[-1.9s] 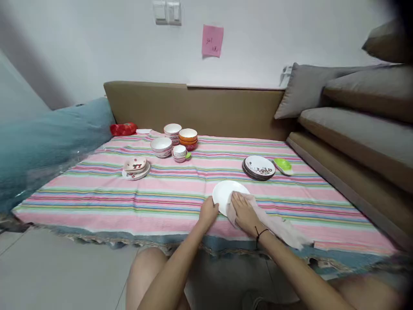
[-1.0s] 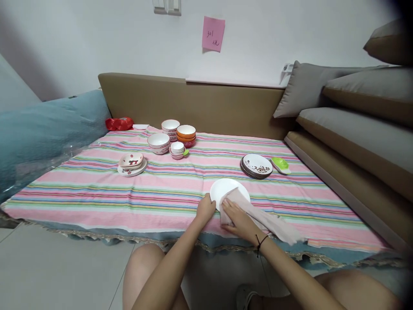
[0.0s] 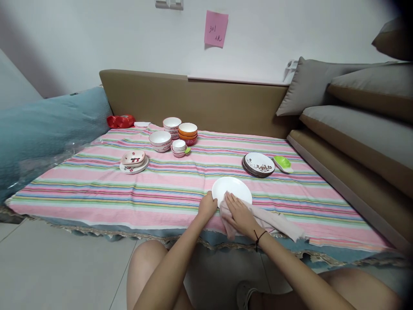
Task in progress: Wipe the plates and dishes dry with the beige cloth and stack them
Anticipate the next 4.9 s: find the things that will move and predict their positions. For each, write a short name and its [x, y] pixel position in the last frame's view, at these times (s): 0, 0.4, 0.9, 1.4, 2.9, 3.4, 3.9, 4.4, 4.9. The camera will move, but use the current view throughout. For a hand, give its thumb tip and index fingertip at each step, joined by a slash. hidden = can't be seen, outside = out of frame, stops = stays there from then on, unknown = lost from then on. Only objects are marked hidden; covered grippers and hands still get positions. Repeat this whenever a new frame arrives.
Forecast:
plain white plate: [232, 194] [232, 194] [230, 192] [229, 191] [225, 184] [222, 189] [229, 181] [226, 181] [218, 187]
beige cloth: [258, 220] [260, 221] [257, 221] [254, 214] [253, 211] [254, 213] [251, 207] [251, 209] [251, 211]
left hand: [214, 200]/[214, 197] [215, 199]/[217, 196] [213, 191]/[213, 186] [215, 197]/[213, 194] [217, 192]/[209, 180] [217, 192]/[212, 182] [220, 182]/[215, 175] [217, 178]/[219, 177] [204, 180]/[208, 182]
right hand: [224, 213]/[224, 196] [222, 219]/[230, 194] [239, 205]/[235, 195] [232, 199]/[226, 196] [225, 206]/[217, 192] [217, 215]/[218, 191] [211, 214]/[214, 186] [214, 207]/[227, 180] [217, 207]/[224, 188]

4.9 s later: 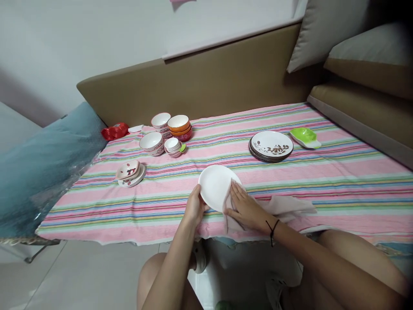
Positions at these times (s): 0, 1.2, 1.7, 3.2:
plain white plate: [219, 188] hidden [223, 186] [228, 177]
beige cloth: [265, 212] [247, 201] [248, 208] [249, 202]
right hand: [223, 212]/[228, 186] [212, 179]/[216, 163] [206, 211]/[198, 191] [216, 186]/[214, 169]

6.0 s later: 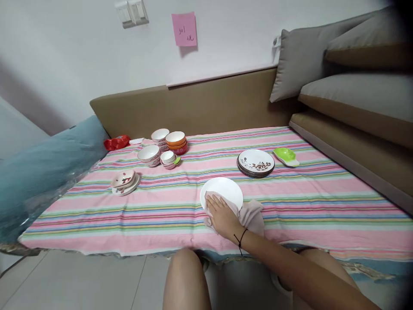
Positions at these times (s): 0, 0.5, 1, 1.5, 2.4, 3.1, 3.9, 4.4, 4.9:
beige cloth: [241, 217] [240, 216] [241, 214] [234, 216] [241, 217] [263, 209] [258, 213] [261, 210] [265, 211]
right hand: [206, 216]/[204, 201] [207, 216]/[205, 200] [223, 209]/[219, 193] [219, 212]/[210, 203] [257, 217]/[256, 214] [298, 189]/[306, 195] [248, 184]/[246, 185] [232, 197]/[226, 192] [229, 201]/[225, 192]

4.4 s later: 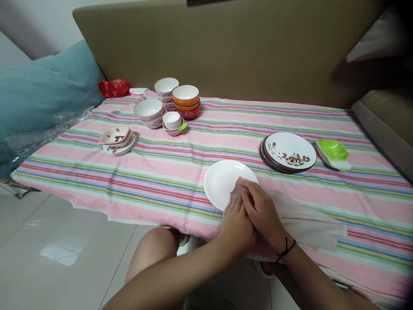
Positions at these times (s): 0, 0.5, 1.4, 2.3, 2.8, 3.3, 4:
plain white plate: [230, 185] [230, 185] [234, 184] [232, 180] [233, 179] [237, 178] [233, 176]
left hand: [260, 221]/[256, 198] [245, 221]/[246, 223] [210, 182]/[208, 163] [212, 181]/[210, 162] [220, 189]/[212, 175] [218, 184]/[212, 165] [211, 178]/[211, 165]
right hand: [245, 192]/[237, 183] [238, 193]/[234, 180] [226, 217]/[223, 194] [223, 218]/[222, 195] [237, 206]/[238, 188] [226, 210]/[226, 189] [235, 199]/[240, 181]

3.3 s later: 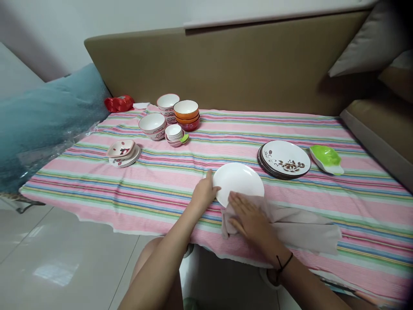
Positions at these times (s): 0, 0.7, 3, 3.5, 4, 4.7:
beige cloth: [277, 224] [278, 223] [274, 222] [271, 218] [268, 217] [264, 216]
left hand: [219, 192]/[214, 174] [213, 186]/[212, 174] unknown
right hand: [228, 218]/[228, 197] [237, 206]/[241, 188] [234, 195]/[234, 180] [233, 194]/[233, 179] unknown

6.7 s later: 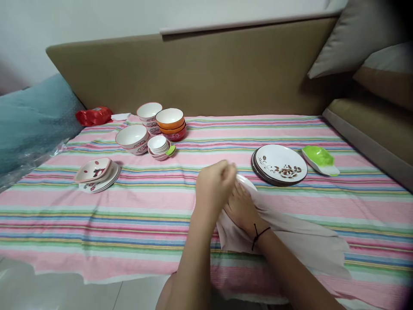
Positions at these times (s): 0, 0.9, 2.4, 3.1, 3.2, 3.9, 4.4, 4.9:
plain white plate: [237, 189] [231, 196] [227, 195] [232, 198] [233, 199] [231, 187] [231, 184] [227, 182]
left hand: [236, 169]/[226, 186] [205, 175]/[207, 184] [203, 173]/[210, 188] [203, 175]/[208, 189] [205, 178]/[208, 191] [210, 192]/[209, 181] [211, 195]/[207, 185] [211, 191]/[201, 173]

